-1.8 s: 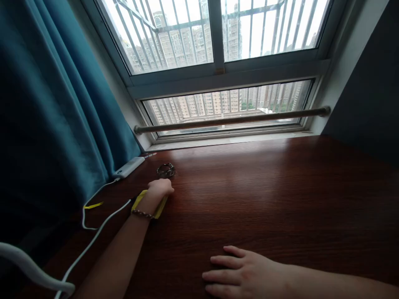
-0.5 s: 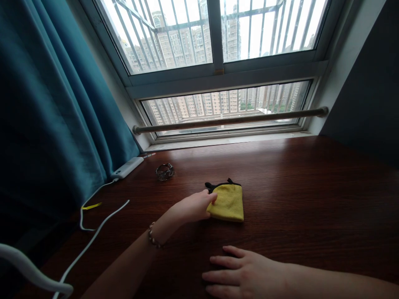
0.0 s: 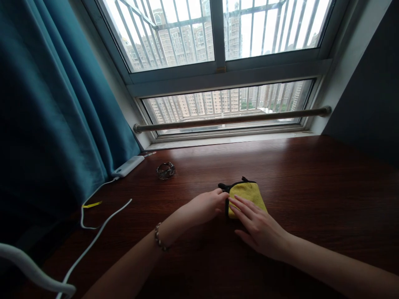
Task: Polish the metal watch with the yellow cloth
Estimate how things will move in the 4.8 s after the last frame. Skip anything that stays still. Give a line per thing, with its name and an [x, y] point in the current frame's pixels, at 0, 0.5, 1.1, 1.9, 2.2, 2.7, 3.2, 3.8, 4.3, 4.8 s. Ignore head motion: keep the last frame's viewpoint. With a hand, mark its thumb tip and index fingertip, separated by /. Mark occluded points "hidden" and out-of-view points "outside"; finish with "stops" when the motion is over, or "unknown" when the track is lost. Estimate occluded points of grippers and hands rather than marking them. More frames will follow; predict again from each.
yellow cloth with black trim: [246, 199] [250, 201] [254, 205] [250, 207] [250, 212] [254, 223] [254, 225] [257, 229] stops
shiny round faceted object (metal watch): [166, 171] [167, 170] [169, 171] [232, 197] [233, 196] [243, 202] [237, 200] [239, 206] [240, 207] [239, 210]
left hand: [221, 212]/[228, 204] [164, 168]/[153, 162] [167, 169]/[167, 170] [232, 203]/[226, 198] [236, 201]/[224, 198] [246, 223]/[237, 191] [241, 217]/[236, 186] [246, 228]/[238, 190] [249, 234]/[239, 188] [246, 236]/[246, 199]
right hand: [238, 229]/[229, 207] [240, 225]/[237, 211] [249, 220]/[246, 220] [257, 184]/[246, 189] [244, 197]/[244, 193] [250, 197]/[246, 199] [246, 198]/[245, 202] [242, 201]/[245, 208] [244, 199]/[246, 211] [245, 206]/[246, 211]

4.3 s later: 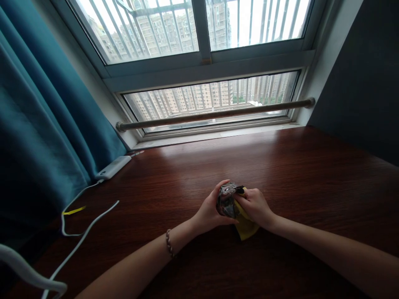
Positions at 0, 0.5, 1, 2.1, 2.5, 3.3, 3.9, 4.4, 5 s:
left hand: [237, 225]/[228, 182] [235, 227]/[235, 192] [234, 224]/[228, 183] [236, 230]/[224, 187] [231, 219]/[225, 188] [234, 224]/[226, 184] [238, 225]/[226, 182] [234, 220]/[223, 183] [233, 224]/[226, 186]
right hand: [233, 192]/[236, 203] [234, 199]/[236, 203] [231, 196]/[234, 200] [230, 200]/[236, 206] [229, 201]/[232, 205] [230, 198]/[231, 199] [230, 195]/[233, 201] [232, 190]/[235, 202] [229, 202]/[228, 198]

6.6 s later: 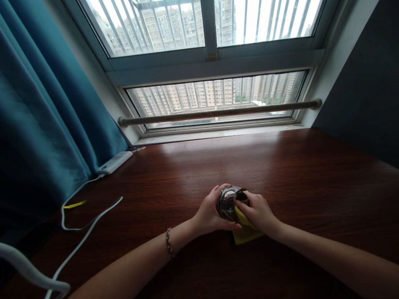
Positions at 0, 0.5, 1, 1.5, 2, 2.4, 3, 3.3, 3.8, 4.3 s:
left hand: [239, 232]/[232, 187] [238, 224]/[236, 191] [240, 227]/[231, 186] [235, 219]/[230, 185] [231, 208]/[236, 194] [236, 221]/[233, 186] [236, 222]/[230, 184] [231, 210]/[234, 192] [239, 222]/[225, 181] [234, 221]/[230, 185]

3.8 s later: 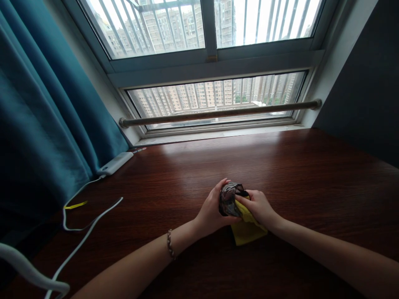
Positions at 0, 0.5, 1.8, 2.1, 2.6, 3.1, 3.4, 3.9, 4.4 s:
left hand: [240, 222]/[226, 181] [236, 220]/[231, 185] [235, 219]/[232, 187] [236, 216]/[231, 184] [237, 220]/[227, 183] [236, 219]/[230, 182] [232, 210]/[231, 186] [234, 211]/[229, 182] [236, 223]/[228, 187]

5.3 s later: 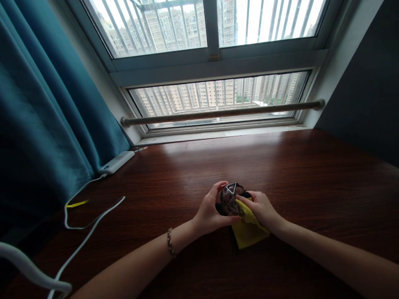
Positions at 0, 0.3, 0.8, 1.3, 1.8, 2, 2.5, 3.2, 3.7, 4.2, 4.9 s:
left hand: [238, 222]/[227, 184] [236, 219]/[230, 187] [236, 216]/[231, 183] [238, 219]/[227, 182] [234, 212]/[230, 188] [233, 208]/[232, 189] [239, 222]/[226, 180] [235, 212]/[234, 188] [232, 207]/[227, 183] [238, 219]/[227, 184] [241, 228]/[233, 187]

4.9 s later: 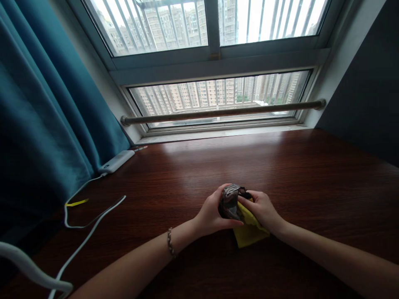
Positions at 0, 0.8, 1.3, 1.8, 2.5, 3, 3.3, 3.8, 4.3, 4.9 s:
left hand: [241, 228]/[233, 187] [237, 217]/[236, 192] [235, 220]/[242, 195] [229, 208]/[241, 192] [237, 225]/[234, 190] [236, 226]/[236, 193] [237, 224]/[231, 187] [232, 212]/[231, 187] [235, 219]/[235, 188] [239, 231]/[231, 187]
right hand: [236, 197]/[238, 203] [236, 198]/[239, 205] [235, 201]/[243, 211] [237, 201]/[239, 204] [235, 200]/[236, 205] [233, 204]/[240, 211] [233, 201]/[239, 209] [235, 199]/[240, 206] stops

